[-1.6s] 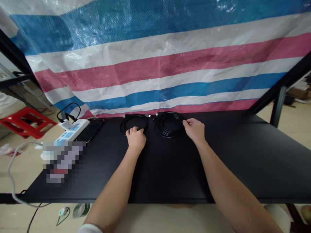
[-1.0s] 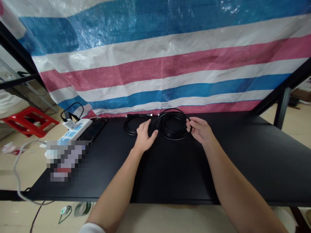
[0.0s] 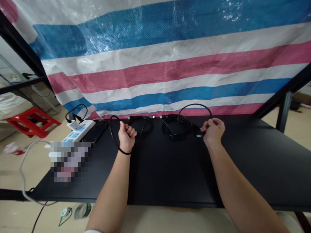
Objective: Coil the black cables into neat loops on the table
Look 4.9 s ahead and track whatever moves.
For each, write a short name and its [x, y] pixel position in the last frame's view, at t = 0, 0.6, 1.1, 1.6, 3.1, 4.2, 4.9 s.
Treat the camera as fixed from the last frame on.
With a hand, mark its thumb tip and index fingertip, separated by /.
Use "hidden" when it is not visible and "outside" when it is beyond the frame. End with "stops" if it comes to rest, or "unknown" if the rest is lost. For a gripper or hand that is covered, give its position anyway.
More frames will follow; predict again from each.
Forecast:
black cable: [165, 121] [167, 120] [168, 119] [169, 123] [165, 129] [137, 124] [137, 127]
left hand: [120, 119]/[125, 130] [123, 120]/[128, 129] [131, 118]/[135, 129] [144, 119]/[143, 129] [148, 123]/[155, 127] [134, 129]/[125, 123] [147, 138]/[147, 135]
right hand: [207, 116]/[210, 119] [196, 115]/[205, 121] [176, 127]/[187, 123] [186, 117]/[186, 126] [183, 122]/[182, 134] [143, 120]/[143, 122] [147, 122]/[145, 122]

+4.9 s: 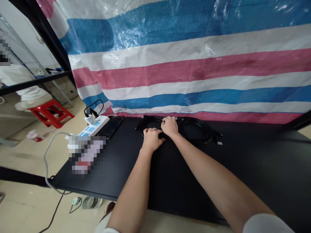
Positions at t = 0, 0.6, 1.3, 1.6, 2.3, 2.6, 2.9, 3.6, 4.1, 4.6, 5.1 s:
black cable: [153, 127] [156, 126] [163, 125] stops
black cable: [195, 131] [195, 131] [195, 131] [195, 131] [196, 129] [203, 126] [206, 127] [188, 126] [183, 125] [182, 125] [190, 124]
left hand: [163, 139]/[164, 136] [161, 138]/[166, 134] [162, 131]/[164, 128] [157, 128]/[156, 124] [159, 130]/[158, 126] [160, 130]/[159, 125] [177, 134]/[169, 120] [150, 116]/[152, 134] [135, 119]/[142, 133] [127, 120]/[135, 132] [137, 120]/[140, 123]
right hand: [163, 122]/[160, 122] [183, 127]/[180, 127] [206, 131]/[210, 134] [204, 132]/[207, 130] [208, 129]/[211, 128] [216, 122]/[218, 125] [224, 130]/[223, 128] [213, 128]/[213, 127] [210, 133]/[208, 128] unknown

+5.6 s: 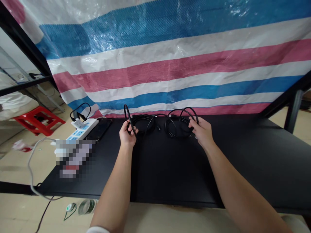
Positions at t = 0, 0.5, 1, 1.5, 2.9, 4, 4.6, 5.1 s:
black cable: [168, 120] [172, 116] [176, 117] [178, 121] [138, 121] [139, 124] [142, 123] [142, 123]
left hand: [127, 119]/[129, 122] [131, 120]/[132, 122] [146, 121]/[145, 126] [156, 128]/[155, 130] [133, 126]/[127, 122] [148, 133]/[150, 132] [147, 132]/[148, 132] [148, 131]/[148, 129]
right hand: [187, 119]/[190, 120] [188, 119]/[197, 121] [168, 131]/[181, 126] [191, 118]/[196, 129] [147, 118]/[148, 121] [161, 122]/[159, 120] [189, 123]/[190, 123] [187, 127]/[190, 129]

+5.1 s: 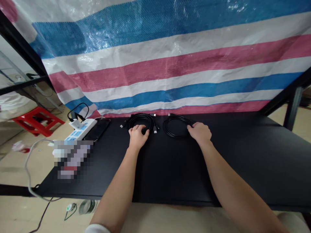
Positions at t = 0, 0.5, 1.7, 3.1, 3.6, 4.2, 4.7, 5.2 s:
black cable: [177, 126] [180, 124] [169, 138] [165, 123] [161, 121] [168, 122] [175, 120] [167, 125]
left hand: [147, 130]/[147, 129] [146, 126]/[140, 119] [146, 119]/[144, 130] [118, 121]/[124, 127] [123, 117]/[128, 125] [148, 122]/[147, 126] [147, 121]/[146, 127] [145, 123]/[146, 127]
right hand: [186, 126]/[189, 128] [191, 115]/[191, 117] [184, 130]/[182, 130] [202, 121]/[205, 117] [182, 125]/[188, 125] [174, 127]/[182, 124] [189, 115]/[191, 122] [173, 128]/[182, 130]

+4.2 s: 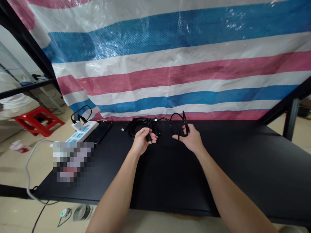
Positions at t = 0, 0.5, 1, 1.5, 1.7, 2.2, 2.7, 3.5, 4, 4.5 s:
black cable: [170, 127] [177, 126] [169, 130] [169, 134] [163, 132] [172, 132] [159, 133] [140, 126] [142, 129] [156, 133]
left hand: [151, 126]/[149, 131] [149, 126]/[148, 132] [147, 128]/[148, 132] [153, 135]/[156, 133] [145, 133]/[148, 132] [159, 141]/[162, 137] [147, 125]/[143, 128] [133, 131]/[126, 125] [125, 131]/[124, 127] [123, 133]/[123, 130]
right hand: [175, 133]/[184, 130] [190, 121]/[193, 129] [175, 134]/[183, 136] [175, 130]/[183, 136] [167, 130]/[172, 137] [185, 123]/[185, 136] [164, 131]/[168, 138] [148, 123]/[149, 126] [135, 136]/[138, 135] [154, 145]/[157, 142]

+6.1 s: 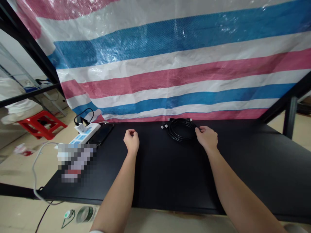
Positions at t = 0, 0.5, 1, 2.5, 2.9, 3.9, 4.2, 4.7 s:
black cable: [182, 130] [184, 126] [181, 126] [173, 127] [174, 128] [171, 122] [169, 123] [172, 125]
left hand: [134, 133]/[135, 131] [135, 133]/[136, 131] [164, 138]/[164, 137] [137, 125]/[139, 134] [135, 124]/[138, 133] [121, 127]/[126, 134] [121, 128]/[126, 135] [129, 124]/[133, 133]
right hand: [195, 128]/[195, 128] [197, 124]/[196, 123] [191, 130]/[193, 128] [196, 130]/[197, 130] [202, 123]/[202, 127] [214, 125]/[219, 128] [184, 131]/[200, 124] [207, 116]/[201, 129]

